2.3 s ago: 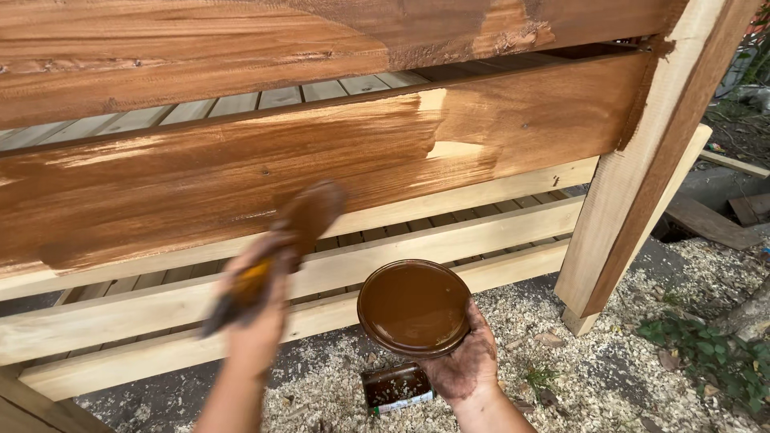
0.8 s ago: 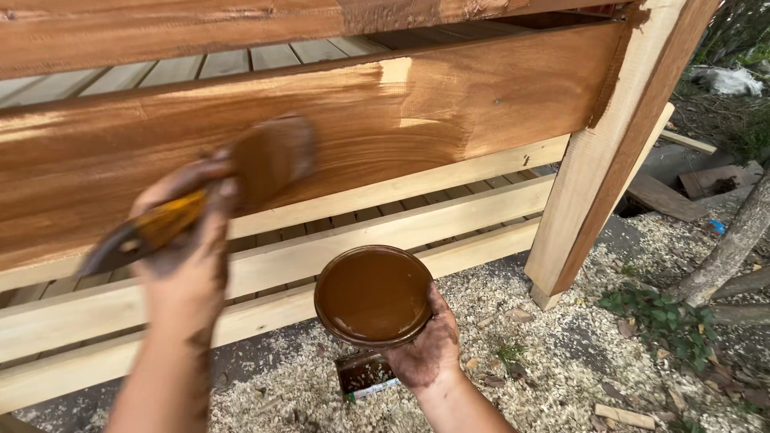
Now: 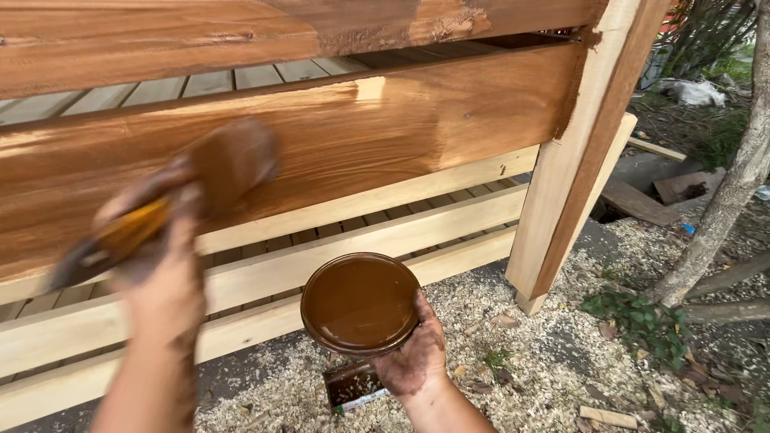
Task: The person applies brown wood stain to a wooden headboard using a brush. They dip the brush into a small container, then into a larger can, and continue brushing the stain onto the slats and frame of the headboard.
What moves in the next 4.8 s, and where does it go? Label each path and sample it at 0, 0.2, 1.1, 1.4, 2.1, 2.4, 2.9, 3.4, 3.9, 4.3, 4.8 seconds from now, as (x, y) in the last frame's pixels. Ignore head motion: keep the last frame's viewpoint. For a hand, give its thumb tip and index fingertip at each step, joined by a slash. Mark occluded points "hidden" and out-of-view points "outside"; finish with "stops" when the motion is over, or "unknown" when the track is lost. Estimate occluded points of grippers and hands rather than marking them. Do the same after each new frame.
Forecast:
paintbrush with yellow and black handle: (178, 198) (331, 143) (240, 156) (371, 115) outside (26, 225) outside outside outside outside outside
small round container of brown stain: (360, 304) (366, 302) (369, 300) (376, 299) (269, 318) (268, 322) (264, 326) (249, 342) (244, 345) (255, 340) (252, 344)
left hand: (201, 197)/(172, 188) (344, 146)/(332, 125) (273, 154)/(256, 136) (373, 123)/(370, 98) outside (72, 271)/(52, 224) outside outside outside outside outside
right hand: (413, 284)/(389, 279) (419, 290)/(390, 281) (425, 288)/(397, 277) (415, 292)/(384, 280) (322, 306)/(299, 293) (316, 309)/(291, 295) (314, 310)/(288, 295) (305, 331)/(281, 310) (294, 330)/(269, 310) (308, 329)/(284, 309) (305, 332)/(282, 316)

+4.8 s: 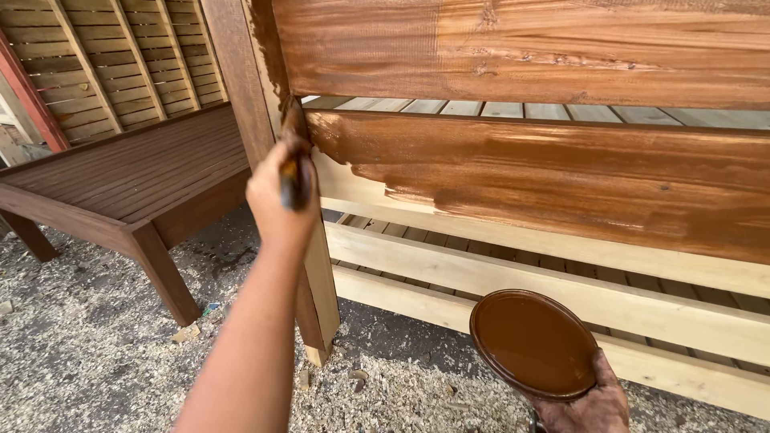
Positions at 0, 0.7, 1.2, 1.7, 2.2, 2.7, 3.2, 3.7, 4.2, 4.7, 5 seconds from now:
paintbrush with yellow and black handle: (294, 150) (302, 188) (309, 205) (403, 231) (382, 220) (431, 217) (392, 196) (326, 157) (353, 149) (400, 166) (348, 187)
small round container of brown stain: (534, 344) (521, 344) (533, 351) (551, 356) (539, 357) (550, 351) (554, 352) (544, 350) (541, 344) (538, 342) (532, 343)
left hand: (307, 158)/(304, 143) (318, 190)/(316, 175) (324, 213)/(323, 195) (416, 229)/(419, 205) (390, 219)/(396, 201) (442, 251)/(450, 208) (388, 203)/(394, 175) (349, 165)/(348, 143) (373, 168)/(369, 135) (404, 193)/(412, 158) (360, 201)/(366, 169)
right hand: (599, 367)/(572, 336) (583, 365)/(559, 337) (595, 371)/(572, 344) (620, 384)/(595, 354) (604, 368)/(572, 344) (619, 370)/(588, 343) (628, 374)/(596, 343) (609, 362)/(578, 332) (601, 368)/(580, 337) (597, 366)/(568, 333) (594, 360)/(562, 331)

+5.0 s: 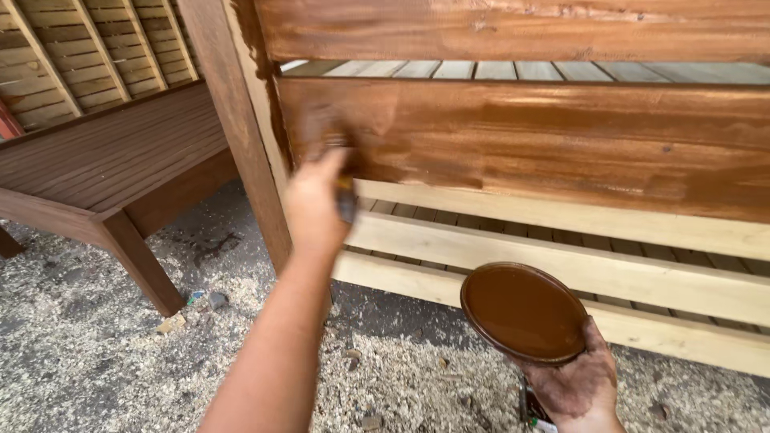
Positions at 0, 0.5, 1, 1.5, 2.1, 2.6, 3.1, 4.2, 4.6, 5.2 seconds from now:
paintbrush with yellow and black handle: (333, 162) (313, 163) (387, 198) (415, 219) (308, 180) (283, 140) (276, 129) (374, 219) (587, 235) (583, 208)
small round container of brown stain: (525, 313) (536, 297) (532, 280) (538, 287) (529, 303) (517, 312) (529, 317) (586, 340) (648, 361) (666, 360)
left hand: (347, 177)/(352, 143) (330, 180)/(336, 163) (394, 211)/(401, 187) (410, 221)/(422, 203) (318, 177)/(324, 164) (303, 149)/(304, 133) (288, 140)/(270, 90) (390, 217)/(384, 190) (606, 241)/(622, 211) (595, 215)/(618, 180)
right hand: (585, 325)/(554, 299) (602, 313)/(563, 285) (595, 295)/(564, 268) (599, 306)/(568, 278) (583, 323)/(554, 292) (573, 335)/(552, 301) (585, 339)/(560, 309) (658, 368)/(624, 334) (732, 396)/(694, 358) (756, 403)/(721, 367)

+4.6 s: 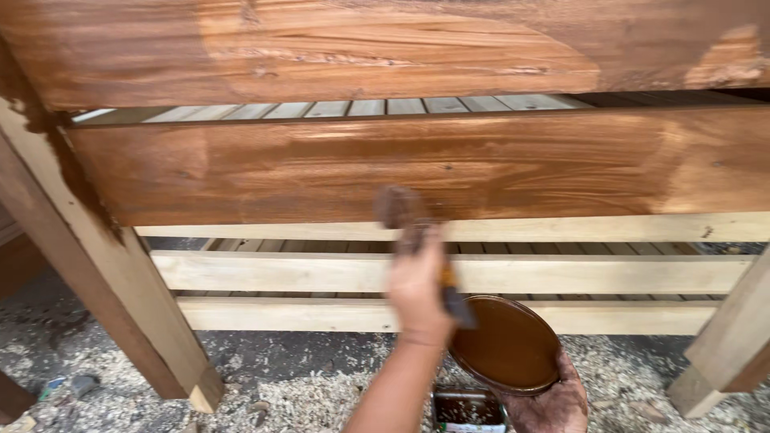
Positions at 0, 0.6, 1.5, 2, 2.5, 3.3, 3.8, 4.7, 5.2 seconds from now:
paintbrush with yellow and black handle: (425, 247) (409, 224) (160, 184) (288, 165) (84, 187) (688, 162) (460, 186) outside (400, 221)
small round container of brown stain: (503, 345) (513, 341) (468, 330) (442, 320) (433, 326) (578, 346) (553, 342) (617, 353) (594, 357)
left hand: (442, 249)/(445, 222) (420, 229)/(429, 197) (176, 174)/(175, 157) (301, 165)/(303, 144) (107, 178)/(95, 155) (698, 190)/(710, 151) (470, 185)/(480, 160) outside (420, 226)/(422, 214)
right hand: (559, 359)/(533, 333) (573, 361)/(550, 337) (522, 340)/(499, 317) (492, 336)/(472, 309) (484, 332)/(461, 309) (664, 365)/(630, 337) (619, 350)/(589, 330) (699, 377)/(664, 347) (669, 373)/(634, 349)

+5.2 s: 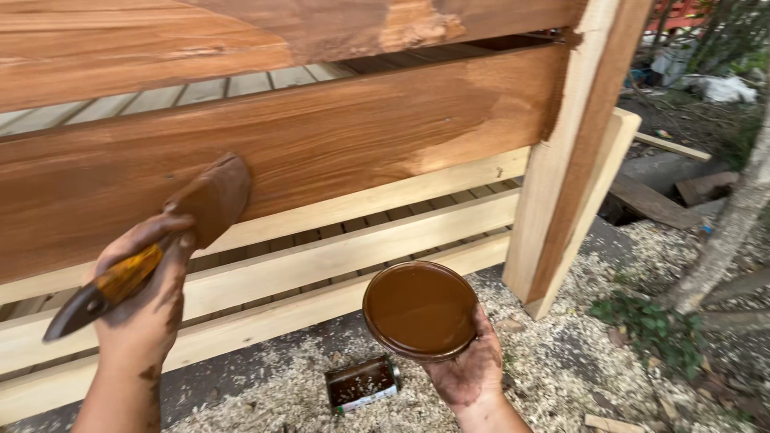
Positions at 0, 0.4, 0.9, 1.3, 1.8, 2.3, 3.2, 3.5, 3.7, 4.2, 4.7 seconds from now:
paintbrush with yellow and black handle: (162, 241) (503, 140) (322, 212) (426, 195) (443, 187) (262, 211) (249, 205) (385, 193) (516, 154) (376, 191) (21, 291)
small round container of brown stain: (421, 310) (478, 309) (465, 305) (472, 309) (480, 318) (463, 312) (468, 313) (473, 313) (499, 315) (430, 309) (302, 315)
left hand: (194, 239)/(193, 226) (519, 136)/(524, 105) (301, 216)/(309, 177) (433, 193)/(429, 158) (456, 192)/(452, 165) (289, 208)/(284, 193) (285, 197)/(278, 180) (404, 195)/(399, 167) (528, 156)/(529, 122) (386, 192)/(382, 170) (42, 288)/(30, 274)
right hand: (475, 306)/(452, 292) (530, 312)/(495, 292) (524, 306)/(491, 291) (533, 313)/(498, 296) (542, 325)/(507, 305) (525, 318)/(493, 301) (530, 317)/(499, 301) (537, 318)/(504, 300) (550, 324)/(517, 301) (488, 310)/(459, 290) (354, 307)/(334, 294)

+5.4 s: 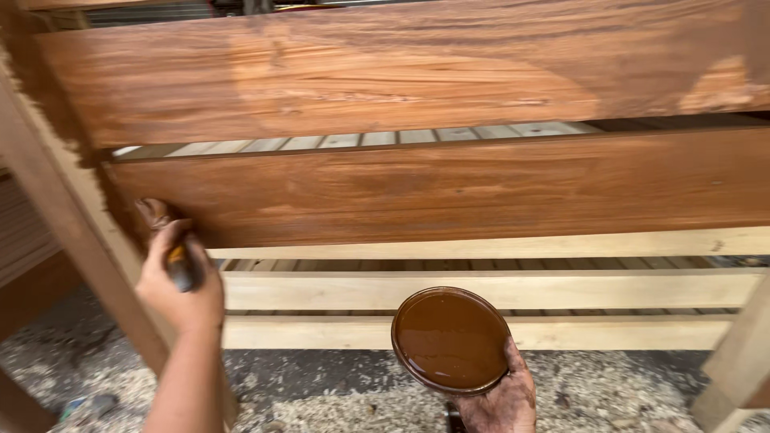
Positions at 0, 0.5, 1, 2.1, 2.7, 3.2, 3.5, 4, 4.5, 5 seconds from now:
paintbrush with yellow and black handle: (168, 241) (531, 209) outside (172, 210) (260, 223) (645, 244) outside (635, 321) outside (638, 379)
small round container of brown stain: (451, 340) (597, 366) (749, 418) (459, 336) (483, 349) (654, 400) outside (679, 422) outside outside
left hand: (190, 232)/(185, 217) (553, 240)/(551, 194) outside (190, 201)/(186, 192) (284, 226)/(269, 199) (655, 276)/(681, 226) outside (651, 340)/(665, 305) outside (634, 373)/(640, 358)
right hand: (511, 349)/(488, 327) (670, 375)/(627, 349) outside/(742, 389) (518, 349)/(494, 325) (544, 365)/(521, 342) (719, 418)/(675, 381) outside outside/(728, 423) outside outside

